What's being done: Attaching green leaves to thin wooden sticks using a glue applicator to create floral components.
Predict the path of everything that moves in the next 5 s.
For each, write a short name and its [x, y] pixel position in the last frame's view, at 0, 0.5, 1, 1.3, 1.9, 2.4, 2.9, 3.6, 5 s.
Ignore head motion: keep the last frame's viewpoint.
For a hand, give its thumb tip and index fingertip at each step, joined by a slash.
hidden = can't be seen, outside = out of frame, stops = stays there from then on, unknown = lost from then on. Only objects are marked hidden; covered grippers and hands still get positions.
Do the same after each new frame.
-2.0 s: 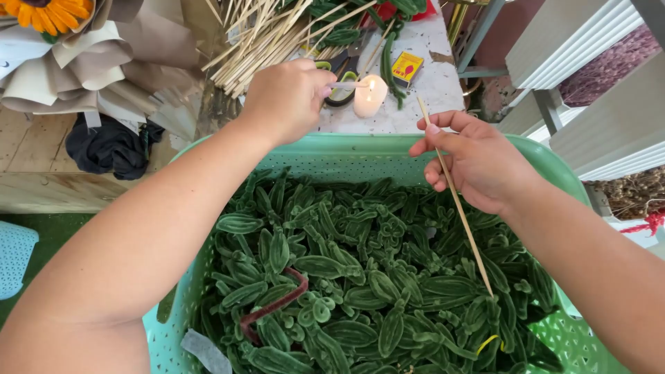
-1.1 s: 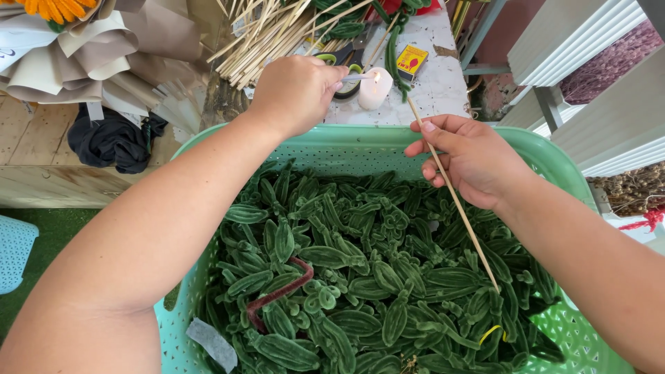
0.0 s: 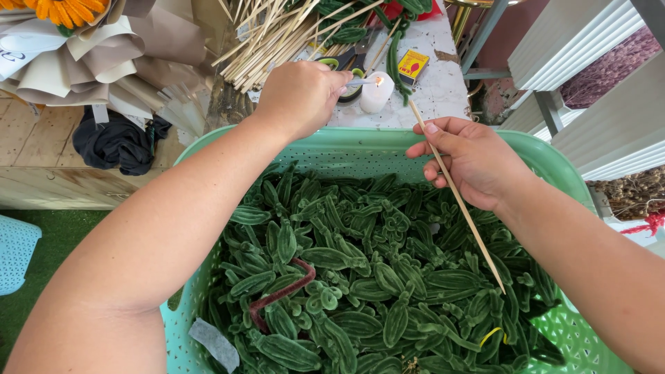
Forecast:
translucent glue stick: [355, 82] [355, 82] [382, 90] [384, 93] [393, 102] [386, 101] [384, 108] [378, 140] [374, 83]
thin wooden skewer: [457, 196] [458, 196] [457, 193] [455, 191] [456, 195] [456, 191] [458, 180] [477, 169] hidden
fuzzy green leaf: hidden hidden hidden hidden hidden hidden hidden [365, 196] [376, 144]
left hand: [337, 89]/[350, 80] [338, 90]/[350, 81] [344, 93]/[376, 80] [378, 94]/[382, 82] [372, 105]/[377, 117] [377, 96]/[358, 114] [377, 102]/[362, 115] [346, 183]/[344, 160] [364, 135]/[352, 113]
right hand: [426, 126]/[417, 134] [427, 127]/[417, 134] [425, 139]/[417, 132] [421, 138]/[417, 137] [419, 142]/[414, 139] [421, 140]/[415, 136] [425, 137]/[420, 129] [455, 129]/[443, 123] [403, 159]/[430, 178]

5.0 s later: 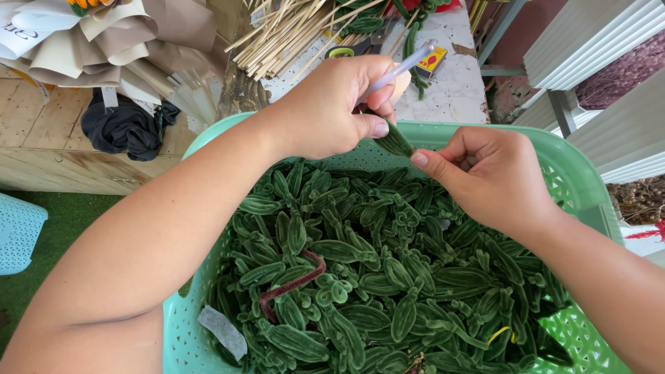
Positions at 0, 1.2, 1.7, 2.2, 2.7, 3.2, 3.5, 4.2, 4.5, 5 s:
translucent glue stick: [393, 75] [364, 69] [371, 74] [373, 74] [373, 75] [373, 75] [378, 64] [418, 107] stops
thin wooden skewer: hidden hidden [494, 191] [482, 191] [483, 192] [482, 192] [470, 187] [461, 179] [458, 176] [457, 166]
fuzzy green leaf: [391, 138] [471, 50] [490, 49] [469, 64] [470, 64] [465, 66] [457, 67] [431, 52] [425, 45] [420, 37]
left hand: [379, 129]/[369, 105] [346, 70]/[353, 77] [338, 90]/[358, 86] [337, 89]/[345, 100] [338, 88]/[346, 99] [339, 87]/[347, 99] [363, 73]/[365, 77] [410, 108]/[407, 107] [409, 107]/[400, 111] [409, 100]/[400, 110]
right hand: [417, 155]/[445, 175] [484, 85]/[496, 110] [490, 92]/[492, 113] [472, 91]/[473, 119] [471, 90]/[472, 116] [468, 93]/[467, 116] [459, 103]/[458, 118] [441, 134]/[439, 119] [441, 134]/[446, 120] [439, 124]/[443, 123]

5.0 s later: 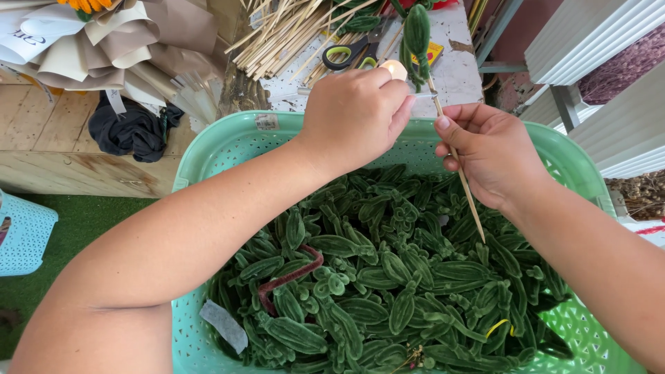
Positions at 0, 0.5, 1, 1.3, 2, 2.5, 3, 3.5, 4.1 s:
translucent glue stick: [418, 97] [414, 110] [411, 133] [401, 187] [371, 184] [342, 107] [363, 99] [384, 95] [371, 83]
thin wooden skewer: [456, 160] [453, 156] [485, 133] [516, 111] [514, 110] [434, 134] [409, 168] [450, 166] [461, 162]
fuzzy green leaf: [417, 33] [409, 26] [479, 14] [452, 28] [402, 55] [371, 72] [335, 146] [340, 144] [345, 142]
fuzzy green leaf: hidden hidden hidden hidden hidden [377, 177] [380, 147] [397, 132] [392, 138]
left hand: [405, 94]/[397, 104] [400, 103]/[397, 140] [404, 134]/[383, 155] [381, 217]/[383, 201] [331, 201]/[348, 192] [355, 159]/[360, 156] [366, 122]/[382, 122] [377, 104]/[392, 112] [376, 122]/[387, 114]
right hand: [438, 119]/[441, 118] [436, 126]/[438, 114] [481, 103]/[482, 86] [519, 73]/[528, 52] [516, 74]/[525, 55] [437, 146]/[427, 135] [418, 172]/[404, 169] [408, 167]/[423, 163] [413, 158]/[426, 162]

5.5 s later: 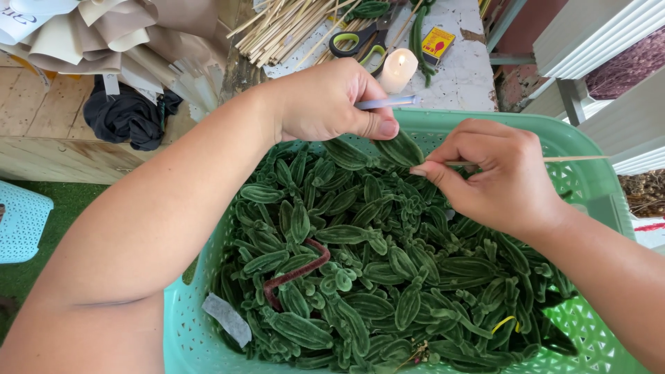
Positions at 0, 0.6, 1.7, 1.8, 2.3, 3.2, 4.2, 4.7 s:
translucent glue stick: [378, 103] [379, 33] [384, 58] [383, 58] [384, 59] [385, 58] [432, 70] [430, 83]
thin wooden skewer: [464, 163] [508, 139] [478, 135] [474, 127] [479, 123] [473, 124] [455, 143] [455, 140]
fuzzy green leaf: [346, 154] [491, 2] [470, 2] outside outside outside [437, 8] [435, 4]
fuzzy green leaf: [400, 150] [512, 49] [491, 44] [487, 43] [493, 31] [483, 36] [459, 51] [456, 48]
left hand: [400, 133]/[385, 140] [359, 46]/[378, 18] [343, 75]/[374, 59] [343, 76]/[372, 63] [346, 74]/[375, 58] [348, 74]/[377, 57] [413, 75]/[419, 71] [409, 89]/[413, 92]
right hand: [416, 164]/[433, 170] [497, 89]/[502, 116] [469, 108]/[466, 97] [469, 105]/[464, 91] [475, 101]/[464, 91] [468, 101]/[456, 99] [449, 113]/[439, 116] [450, 113]/[439, 112]

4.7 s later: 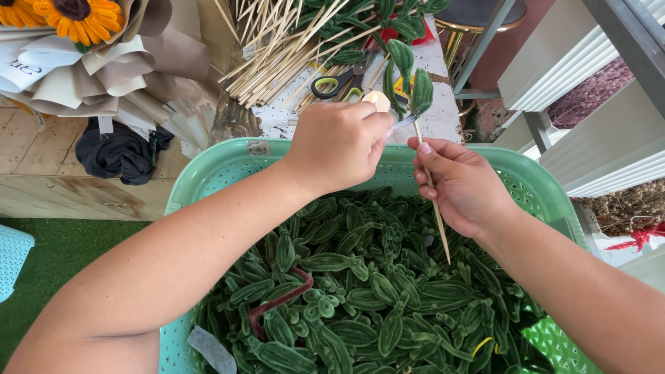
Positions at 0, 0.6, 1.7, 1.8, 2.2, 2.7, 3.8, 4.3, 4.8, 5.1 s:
translucent glue stick: [399, 124] [390, 136] [356, 102] [349, 87] [344, 85] [354, 86] [369, 98] [368, 93] [358, 104] [356, 100]
thin wooden skewer: [427, 171] [438, 167] [441, 165] [438, 168] [435, 174] [435, 177] [447, 171] [440, 169] stops
fuzzy green leaf: [401, 57] [396, 43] [409, 40] [399, 43] [393, 49] [389, 51] [395, 56] [389, 66] [387, 73] [398, 64]
fuzzy green leaf: [422, 92] [422, 87] [433, 82] [428, 84] [425, 91] [423, 92] [435, 92] [433, 102] [429, 108] [438, 99]
fuzzy green leaf: hidden hidden [392, 141] [387, 129] [393, 128] [402, 118] [410, 126] [415, 134] [410, 146] [411, 136]
left hand: [380, 129]/[386, 131] [376, 133]/[381, 153] [384, 134]/[380, 132] [379, 120]/[373, 115] [392, 128]/[363, 125] [399, 119]/[377, 101] [411, 125]/[381, 114] [409, 129]/[380, 118] [397, 134]/[365, 116] [398, 136]/[364, 107]
right hand: [421, 148]/[411, 146] [431, 139]/[421, 143] [434, 145]/[433, 139] [430, 149]/[430, 142] [426, 157]/[425, 144] [423, 160]/[428, 152] [441, 137]/[443, 157] [442, 149]/[448, 165] [437, 152]/[447, 162] [443, 149]/[450, 159]

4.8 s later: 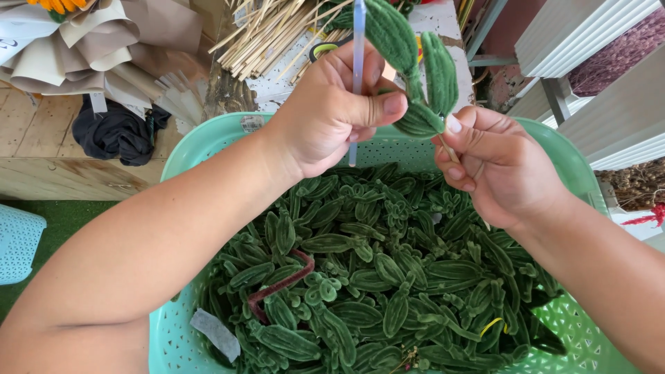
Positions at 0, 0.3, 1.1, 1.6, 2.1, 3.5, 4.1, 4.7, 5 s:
translucent glue stick: [357, 73] [355, 67] [359, 56] [361, 59] [361, 61] [388, 114] [387, 109] [279, 19] [414, 161]
thin wooden skewer: [448, 149] [453, 146] [468, 123] [469, 117] [468, 115] [454, 157] [442, 169] [445, 129] [465, 120]
fuzzy green leaf: [391, 34] [404, 23] [391, 37] [391, 44] [391, 45] hidden hidden [387, 14] hidden
fuzzy green leaf: [439, 75] [450, 64] [449, 69] [452, 69] [452, 69] [389, 157] [405, 113] [422, 65] [478, 40]
fuzzy green leaf: [418, 119] [419, 108] [428, 112] [427, 113] [425, 112] [398, 138] [391, 143] [405, 82] [533, 22]
left hand: [403, 106]/[365, 86] [403, 108]/[365, 76] [411, 108]/[370, 82] [413, 114]/[360, 89] [410, 116]/[363, 89] [389, 138]/[397, 117] [388, 139]/[396, 112] [317, 15]/outside [433, 173]/[428, 159]
right hand: [448, 126]/[459, 137] [454, 122]/[462, 134] [443, 125]/[464, 143] [449, 120]/[470, 139] [450, 122]/[479, 142] [411, 160]/[440, 168] [400, 174]/[432, 175] [446, 136]/[440, 115] [467, 111]/[480, 90]

